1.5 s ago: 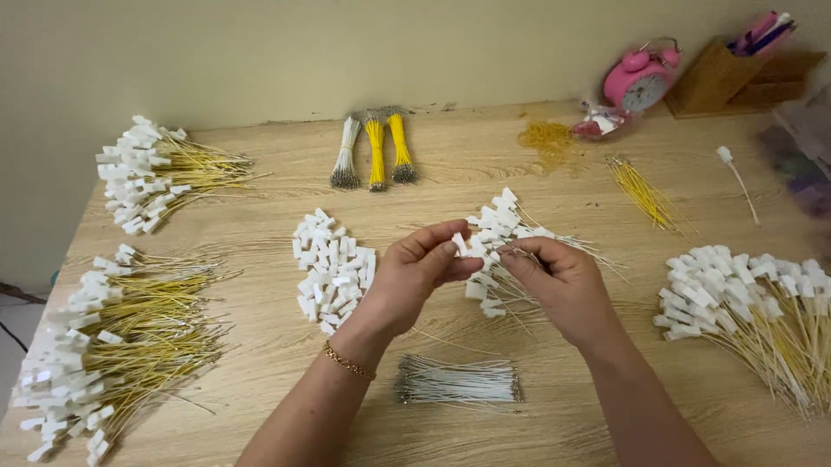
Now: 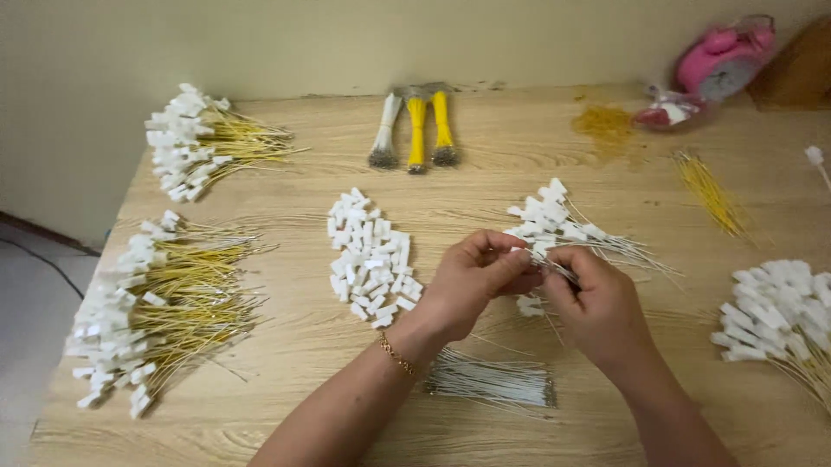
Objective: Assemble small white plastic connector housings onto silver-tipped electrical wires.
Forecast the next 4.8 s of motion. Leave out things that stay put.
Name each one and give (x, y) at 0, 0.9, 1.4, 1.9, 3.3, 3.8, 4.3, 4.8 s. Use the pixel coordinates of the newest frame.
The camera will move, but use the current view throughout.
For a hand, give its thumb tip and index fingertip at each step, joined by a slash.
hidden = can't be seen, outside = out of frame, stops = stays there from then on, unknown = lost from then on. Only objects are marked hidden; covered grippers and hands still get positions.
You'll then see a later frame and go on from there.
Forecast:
small bunch of white wires: (556, 267) (557, 262) (560, 266) (575, 263) (565, 262) (602, 251) (560, 279) (478, 308)
single white wire: (501, 348) (501, 348) (501, 348) (501, 348) (501, 348) (501, 348) (501, 348) (467, 309)
white plastic connector housing: (518, 253) (476, 264) hidden hidden hidden hidden hidden hidden
white plastic connector housing: hidden hidden (530, 259) (514, 252) (534, 254) (538, 251) hidden hidden
left hand: (527, 254)/(519, 243) (401, 202)/(406, 194) (527, 257)/(527, 248) (504, 238)/(516, 229) (521, 240)/(517, 250) (529, 255)/(523, 243) (445, 310)/(442, 291) (456, 311)/(452, 305)
right hand: (550, 279)/(544, 268) (548, 274)/(547, 265) (545, 273)/(541, 263) (551, 268)/(546, 262) (550, 262)/(548, 267) (610, 262)/(594, 253) (562, 296)/(562, 280) (484, 332)/(483, 314)

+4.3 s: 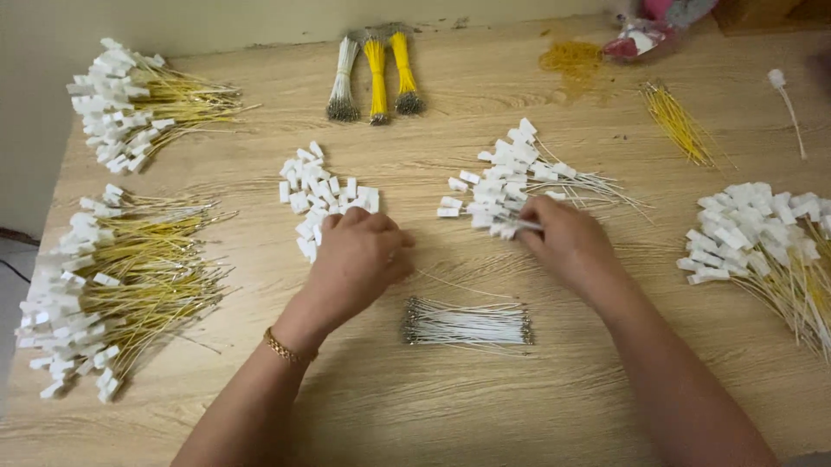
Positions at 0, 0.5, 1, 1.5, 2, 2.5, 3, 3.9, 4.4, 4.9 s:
small bunch of white wires: (526, 224) (446, 260) (462, 228) (476, 227) (507, 226) (522, 200) (507, 198) (502, 204) (500, 212) (500, 215)
single white wire: (465, 288) (429, 262) hidden hidden hidden hidden hidden hidden hidden hidden
white plastic connector housing: hidden hidden hidden hidden hidden (453, 180) (459, 188) (465, 201) (479, 206) (474, 215)
left hand: (412, 266)/(409, 246) (425, 266)/(420, 260) (354, 188)/(375, 161) (391, 178)/(394, 164) (361, 201)/(361, 192) (436, 176)/(448, 158) (443, 180)/(455, 159) (453, 201)/(463, 184) (464, 205)/(471, 193) (462, 208)/(469, 200)
right hand: (529, 241)/(528, 225) (453, 284)/(451, 266) (471, 244)/(459, 241) (492, 241)/(477, 229) (492, 235)/(486, 229) (506, 201)/(494, 204) (493, 201)/(488, 207) (490, 210)/(493, 207) (490, 224)/(493, 218) (487, 228)/(488, 218)

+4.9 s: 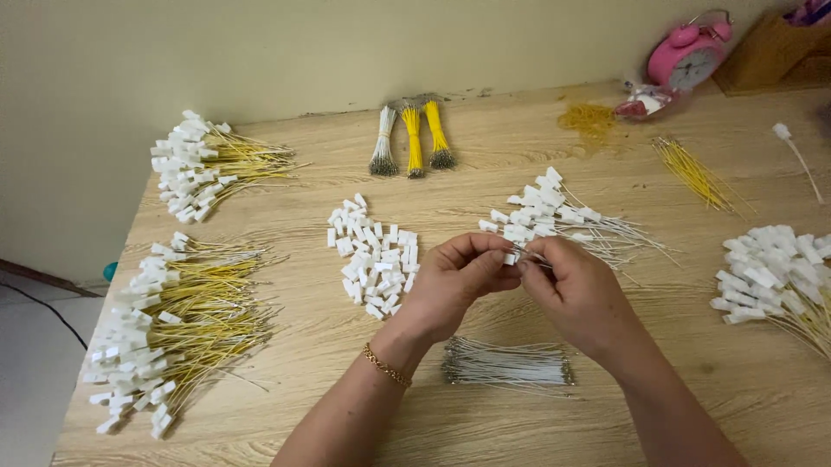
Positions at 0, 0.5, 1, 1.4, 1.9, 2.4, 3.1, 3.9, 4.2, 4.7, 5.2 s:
small bunch of white wires: (535, 258) (554, 229) (544, 231) (545, 250) (526, 246) (551, 242) (548, 248) (534, 255) (536, 250) (560, 224) (598, 208)
white plastic connector housing: (509, 258) (548, 275) stops
white plastic connector housing: hidden hidden hidden hidden hidden (509, 238) (515, 244) (512, 250) (509, 247) (513, 269) (517, 292)
left hand: (499, 252)/(505, 244) (392, 237)/(377, 218) (404, 220)/(410, 206) (503, 253)/(504, 240) (498, 242)/(499, 235) (504, 245)/(503, 231) (503, 248)/(501, 234) (502, 252)/(499, 239) (510, 260)/(504, 237) (400, 234)/(383, 213) (466, 208)/(475, 192)
right hand: (523, 270)/(523, 261) (553, 234)/(552, 229) (535, 237)/(531, 238) (528, 255)/(525, 253) (527, 248)/(521, 261) (530, 252)/(527, 250) (531, 252)/(523, 256) (518, 260)/(518, 260) (531, 260)/(525, 249) (567, 230)/(554, 217) (592, 219)/(588, 210)

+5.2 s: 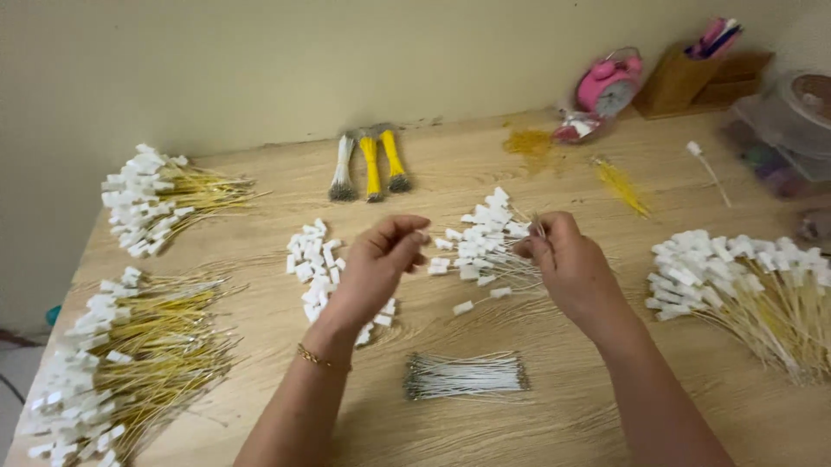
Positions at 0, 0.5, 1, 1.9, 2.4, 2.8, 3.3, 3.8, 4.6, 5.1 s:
small bunch of white wires: (539, 230) (506, 264) (508, 263) (505, 269) (505, 267) (501, 269) stops
white plastic connector housing: (464, 307) (464, 307) (464, 307) (464, 307) (464, 307) (464, 307) (461, 314) (482, 264) hidden hidden
white plastic connector housing: hidden hidden (479, 270) (473, 260) (477, 264) (467, 258) hidden hidden hidden hidden
white plastic connector housing: hidden hidden hidden hidden hidden hidden hidden hidden (434, 263) (451, 274)
left hand: (419, 238)/(426, 222) (481, 267)/(480, 261) (475, 264)/(477, 259) (457, 252)/(464, 241) (461, 257)/(466, 249) (472, 273)/(463, 249) (368, 255)/(365, 252) (385, 271)/(390, 262) (428, 272)/(434, 252) (435, 273)/(446, 263)
right hand: (534, 240)/(531, 232) (494, 273)/(490, 266) (491, 272)/(489, 266) (488, 275)/(488, 272) (490, 276)/(491, 272) (495, 283)/(493, 278) (478, 320)/(473, 330) (497, 273)/(492, 262) (473, 280)/(470, 276) (482, 277)/(479, 275)

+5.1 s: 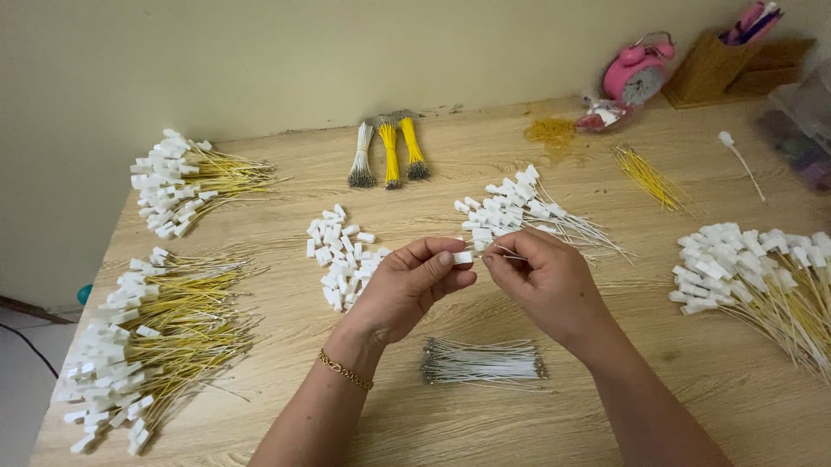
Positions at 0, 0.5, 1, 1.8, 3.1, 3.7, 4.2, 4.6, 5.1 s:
small bunch of white wires: (509, 253) (512, 260) (498, 263) (489, 242) (489, 250) (488, 250) (489, 255) hidden hidden
white plastic connector housing: hidden hidden hidden hidden (460, 237) (464, 243) (466, 245) (471, 254) (482, 251)
left hand: (446, 256)/(458, 246) (440, 254)/(456, 246) (448, 257)/(462, 250) (418, 241)/(422, 216) (449, 238)/(450, 220) (455, 245)/(455, 228) (456, 247)/(456, 231) (463, 255)/(463, 242) (404, 253)/(402, 230)
right hand: (493, 261)/(491, 260) (493, 269)/(493, 269) (484, 273)/(480, 273) (491, 251)/(490, 252) (492, 258)/(489, 260) (490, 255)/(490, 260) (487, 261)/(485, 259) (489, 267)/(488, 265) (495, 258)/(495, 255)

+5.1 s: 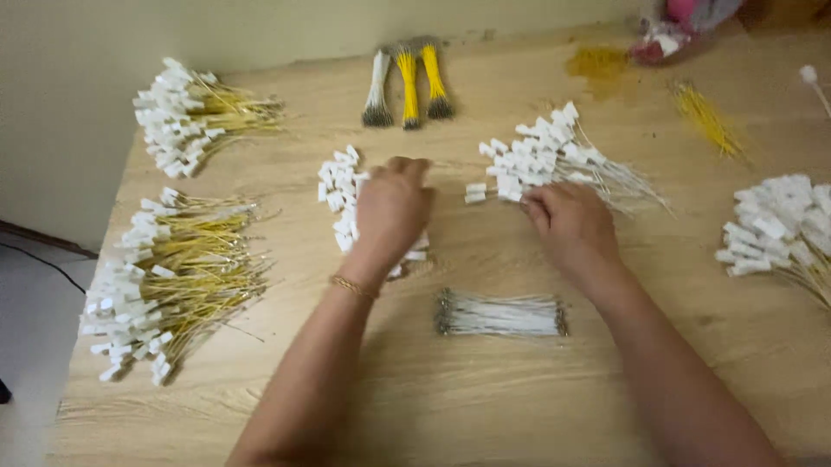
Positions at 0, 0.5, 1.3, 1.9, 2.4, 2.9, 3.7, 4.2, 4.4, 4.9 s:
thick bunch of silver-tipped white wires: hidden (479, 304) (528, 206) (535, 203) (545, 200) (542, 201) (527, 208) (548, 188) (551, 187) (547, 204)
white plastic connector housing: (512, 195) (510, 221) hidden hidden hidden hidden hidden hidden hidden hidden
white plastic connector housing: hidden hidden (467, 200) (475, 201) (482, 202) (486, 203) (493, 208) (509, 225) stops
left hand: (426, 193)/(425, 168) (412, 205)/(408, 194) (471, 203)/(478, 191) (491, 209)/(490, 204) (479, 205)/(479, 190) (480, 205)/(482, 191) (497, 211)/(498, 196) (389, 192)/(396, 193) (394, 190)/(396, 189) (498, 214)/(499, 195)
right hand: (526, 203)/(526, 200) (483, 313)/(495, 302) (532, 223)/(526, 218) (516, 219)/(513, 223) (521, 218)/(520, 220) (522, 217)/(525, 220) (510, 226)/(519, 220) (541, 203)/(539, 199) (537, 201)/(533, 196) (525, 214)/(526, 216)

